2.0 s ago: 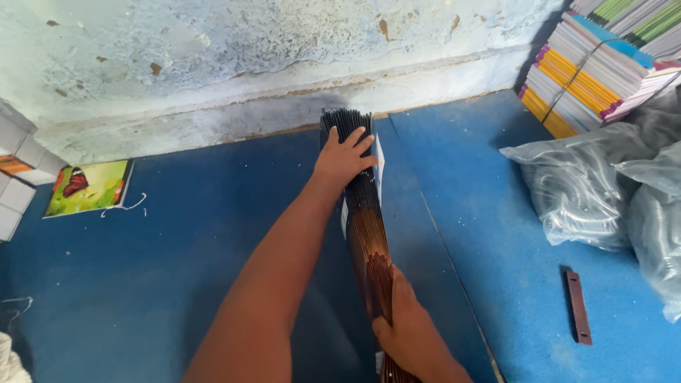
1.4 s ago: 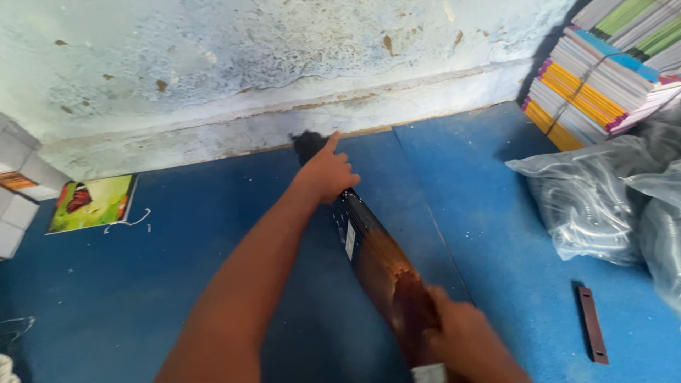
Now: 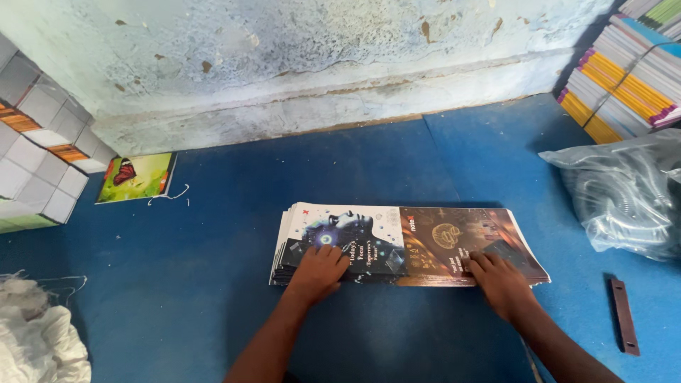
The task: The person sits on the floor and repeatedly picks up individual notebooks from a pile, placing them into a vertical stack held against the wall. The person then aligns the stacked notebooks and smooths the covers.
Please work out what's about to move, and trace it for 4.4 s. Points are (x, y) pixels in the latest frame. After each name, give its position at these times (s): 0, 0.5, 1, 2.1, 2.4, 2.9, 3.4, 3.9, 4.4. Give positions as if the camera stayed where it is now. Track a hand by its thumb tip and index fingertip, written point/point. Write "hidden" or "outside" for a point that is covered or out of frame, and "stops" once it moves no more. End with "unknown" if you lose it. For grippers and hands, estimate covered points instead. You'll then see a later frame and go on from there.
left hand: (338, 285)/(345, 262) (330, 252)/(314, 238) (316, 250)/(294, 232) (317, 253)/(293, 235) (319, 251)/(294, 234) (324, 250)/(314, 229) stops
right hand: (480, 275)/(468, 258) (482, 282)/(463, 259) (453, 271)/(461, 267) (327, 253)/(341, 232) (328, 254)/(341, 233) (330, 254)/(340, 234) (330, 251)/(339, 232) (352, 268)/(370, 236) (355, 258)/(372, 234)

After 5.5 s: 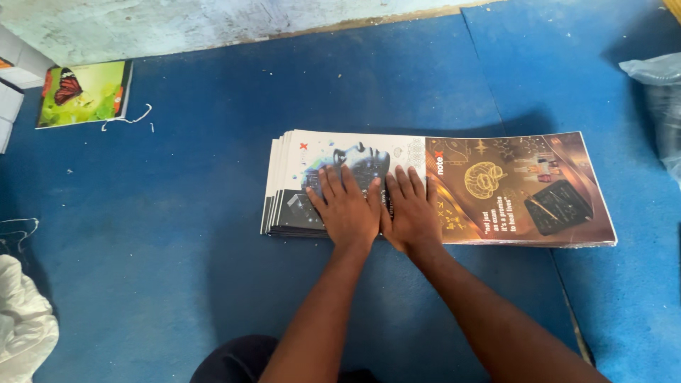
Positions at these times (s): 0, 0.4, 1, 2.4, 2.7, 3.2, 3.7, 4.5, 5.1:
left hand: (376, 182)/(341, 166) (370, 181)/(344, 168) (366, 183)/(343, 170) (374, 190)/(359, 173) (420, 202)/(423, 176) (428, 196)/(423, 181) (424, 197)/(424, 183) stops
right hand: (381, 204)/(392, 173) (382, 205)/(393, 174) (392, 213)/(403, 178) (416, 208)/(439, 173) (423, 207)/(438, 175) (434, 199)/(437, 176) (436, 204)/(440, 177) (466, 211)/(477, 180) (468, 213)/(475, 180)

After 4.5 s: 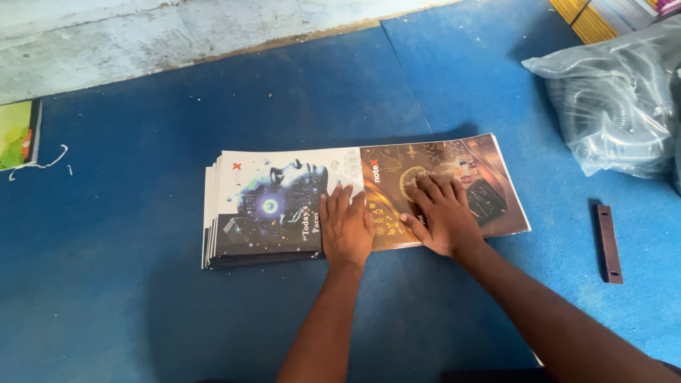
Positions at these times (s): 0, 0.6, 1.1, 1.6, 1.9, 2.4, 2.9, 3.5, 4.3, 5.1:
left hand: (367, 210)/(362, 193) (365, 210)/(359, 191) (403, 209)/(400, 183) (399, 213)/(400, 185) (397, 209)/(398, 187) (400, 217)/(397, 190) (400, 211)/(400, 188) (447, 204)/(445, 182) (445, 201)/(438, 180) (447, 205)/(439, 189)
right hand: (404, 215)/(412, 184) (407, 216)/(409, 183) (407, 219)/(408, 183) (409, 216)/(411, 185) (410, 217)/(408, 186) (441, 221)/(433, 183) (439, 223)/(433, 181) (443, 216)/(435, 187) (445, 223)/(437, 185) (463, 210)/(464, 172)

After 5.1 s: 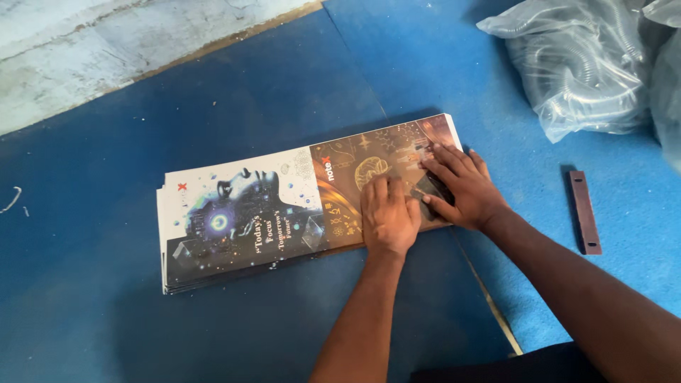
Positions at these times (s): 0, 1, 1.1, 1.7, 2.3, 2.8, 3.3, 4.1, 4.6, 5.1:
stack of long printed notebooks: (320, 201) (320, 201) (320, 201) (320, 201) (326, 193) (316, 199) (319, 201) (324, 212) (307, 182) (331, 187)
left hand: (409, 196)/(399, 181) (371, 229)/(358, 192) (372, 229)/(358, 191) (336, 206)/(327, 187) (192, 229)/(164, 247) (183, 236)/(180, 258) (182, 236)/(180, 255) (188, 240)/(193, 239) (176, 247)/(171, 228) (185, 263)/(171, 236)
right hand: (427, 199)/(424, 159) (428, 200)/(427, 160) (427, 199)/(428, 159) (427, 199)/(426, 159) (452, 164)/(472, 170) (445, 170)/(457, 177) (440, 151)/(451, 170) (451, 165)/(456, 171) (455, 150)/(455, 136) (480, 160)/(475, 138)

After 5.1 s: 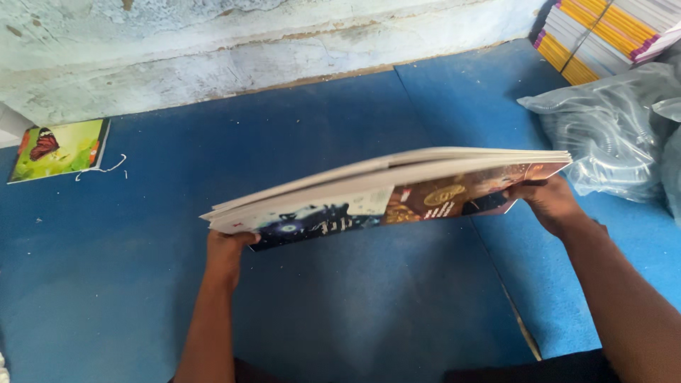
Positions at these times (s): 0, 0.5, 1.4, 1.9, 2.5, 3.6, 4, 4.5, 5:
stack of long printed notebooks: (389, 191) (387, 200) (386, 198) (387, 202) (385, 200) stops
left hand: (256, 239)/(249, 215) (250, 236)/(225, 198) (202, 190)/(224, 188) (218, 192)/(237, 191) (194, 200)/(228, 188) (242, 226)/(237, 209) (236, 224)/(228, 203) (207, 200)/(224, 204) (210, 199)/(225, 207)
right hand: (511, 195)/(508, 177) (513, 187)/(510, 166) (536, 142)/(533, 151) (545, 135)/(534, 152) (526, 175)/(520, 156) (519, 181)/(520, 163) (515, 184)/(514, 165) (535, 148)/(520, 155) (509, 144)/(520, 148)

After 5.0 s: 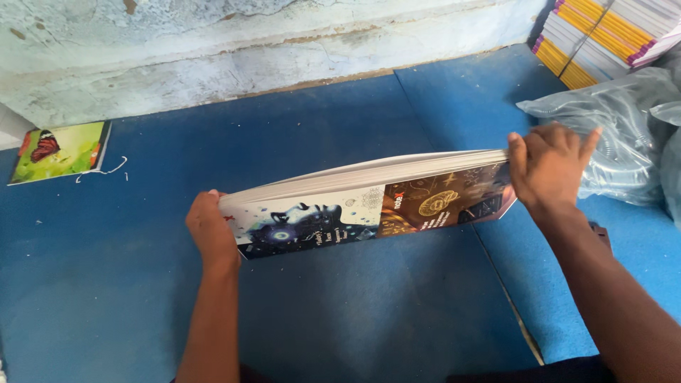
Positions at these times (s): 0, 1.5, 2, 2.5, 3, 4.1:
left hand: (212, 194)/(227, 202) (210, 189)/(194, 184) (280, 180)/(268, 190) (289, 178)/(270, 196) (289, 179)/(270, 195) (238, 186)/(172, 194)
right hand: (510, 139)/(521, 144) (287, 211)/(314, 187) (290, 208)/(312, 185) (346, 203)/(373, 174) (431, 177)/(459, 160) (513, 146)/(531, 138)

